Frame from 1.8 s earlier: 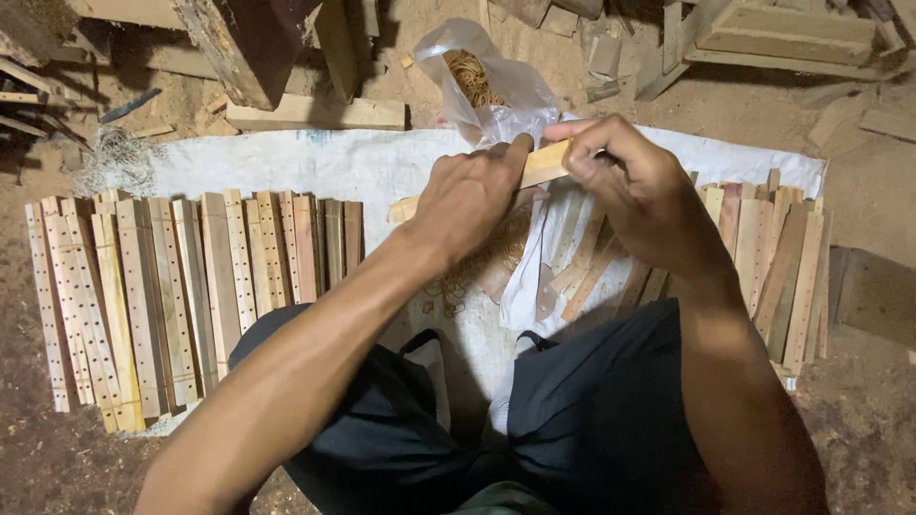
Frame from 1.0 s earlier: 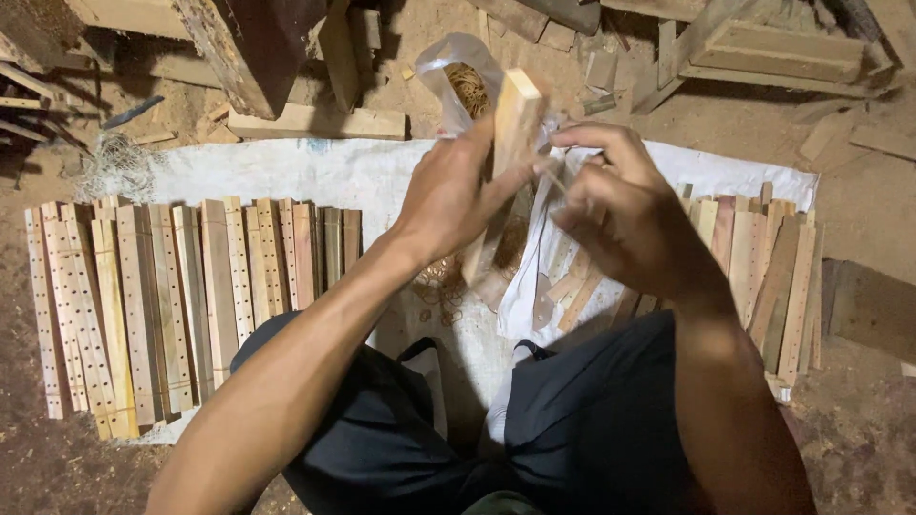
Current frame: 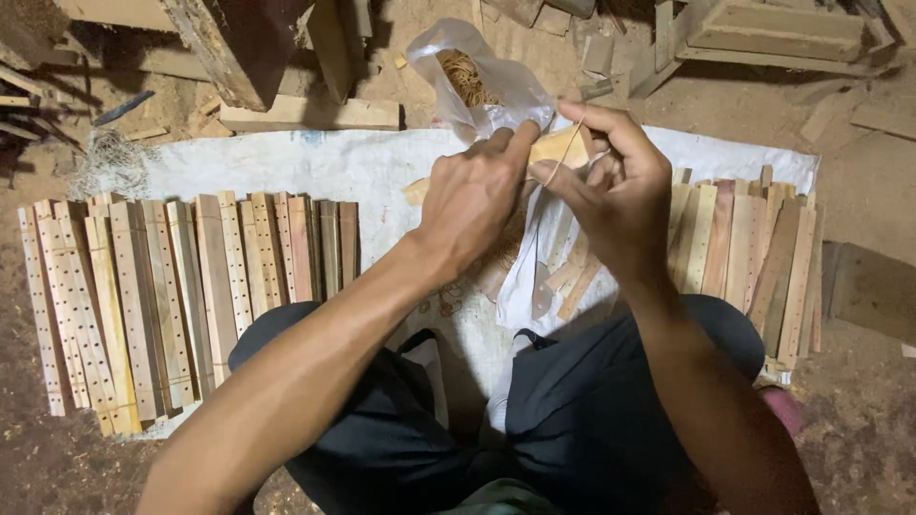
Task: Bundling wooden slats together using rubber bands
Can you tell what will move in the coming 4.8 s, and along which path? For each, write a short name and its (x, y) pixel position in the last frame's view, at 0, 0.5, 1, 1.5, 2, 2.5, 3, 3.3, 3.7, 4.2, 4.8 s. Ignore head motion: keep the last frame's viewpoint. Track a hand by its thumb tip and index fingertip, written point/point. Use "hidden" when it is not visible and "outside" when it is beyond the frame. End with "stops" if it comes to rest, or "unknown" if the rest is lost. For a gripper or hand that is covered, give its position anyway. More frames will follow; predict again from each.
bundle of drilled wooden slats: (498, 169) (513, 185) (633, 110) (541, 171) (410, 243) (294, 297) (301, 281) (304, 236) stops
left hand: (500, 157)/(526, 128) (547, 201)/(549, 152) (523, 203)/(517, 166) (436, 265)/(436, 243) (376, 329)/(360, 301) (313, 363)/(275, 346) (303, 336)/(273, 319) (322, 307)/(303, 285) (414, 195)/(407, 162) (561, 215)/(564, 196) (579, 292)/(583, 265)
right hand: (543, 168)/(571, 111) (541, 175)/(544, 137) (715, 85)/(699, 75) (571, 131)/(569, 117) (407, 203)/(425, 186) (276, 297)/(300, 269) (287, 313)/(288, 276) (322, 295)/(317, 277) (445, 208)/(436, 188) (589, 233)/(585, 215) (588, 271)/(598, 265)

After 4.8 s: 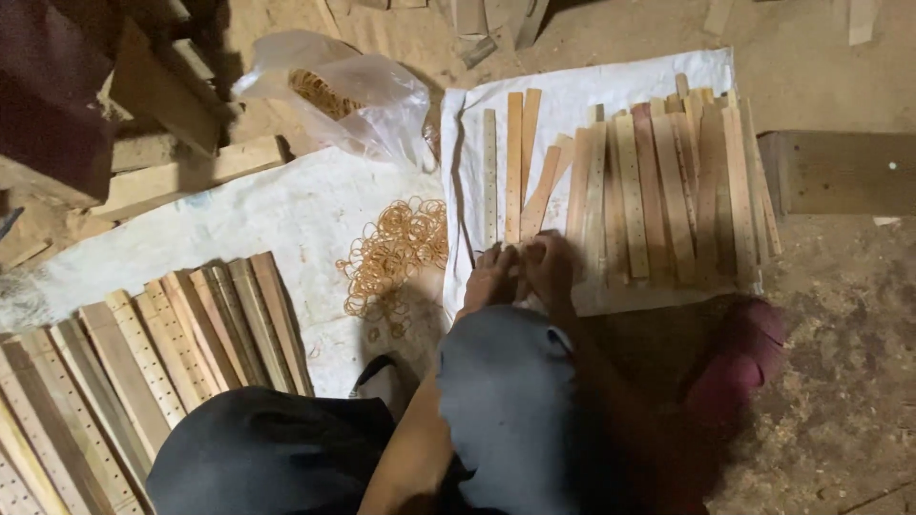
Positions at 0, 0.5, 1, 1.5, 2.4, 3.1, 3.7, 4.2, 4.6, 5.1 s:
pale drilled wooden slat: (557, 164) (557, 164) (556, 167) (555, 171) (546, 185) (536, 170) (539, 178) (536, 156) (491, 139) (346, 88)
pinkish wooden slat: (577, 193) (577, 193) (577, 193) (577, 193) (577, 193) (577, 193) (577, 193) (574, 177) (535, 140) (470, 164)
tan wooden slat: (538, 200) (543, 180) (542, 172) (542, 176) (534, 186) hidden hidden (542, 204) stops
left hand: (518, 279)/(513, 248) (521, 278)/(513, 248) (507, 243)/(506, 250) (514, 250)/(501, 243) (513, 276)/(509, 238) (542, 241)/(540, 242) (538, 244)/(535, 242) (536, 233)/(530, 224) (507, 212)/(511, 204) (394, 205)/(383, 172)
right hand: (524, 250)/(534, 240) (514, 243)/(535, 244) (525, 242)/(544, 237) (589, 265)/(607, 261) (524, 246)/(539, 243) (531, 252)/(541, 232) (577, 238)/(587, 227) (558, 233)/(568, 231) (541, 229)/(536, 212) (537, 218)/(546, 181)

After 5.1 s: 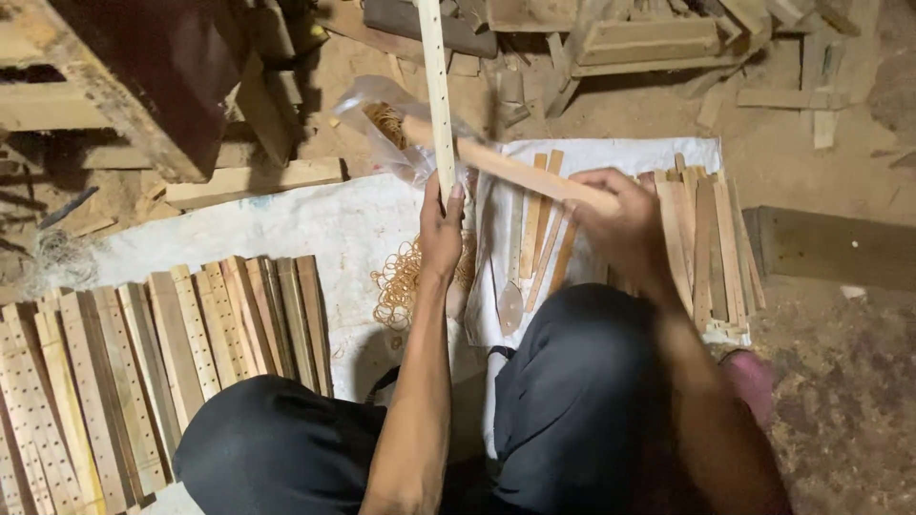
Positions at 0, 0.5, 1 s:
pale drilled wooden slat: (438, 97) (439, 95) (494, 121)
pinkish wooden slat: (512, 169) (503, 197) (511, 160)
left hand: (455, 184)/(450, 161) (456, 204)/(450, 170) (497, 244)/(493, 205)
right hand: (563, 203)/(573, 176) (503, 109)/(514, 110) (518, 65)/(527, 40)

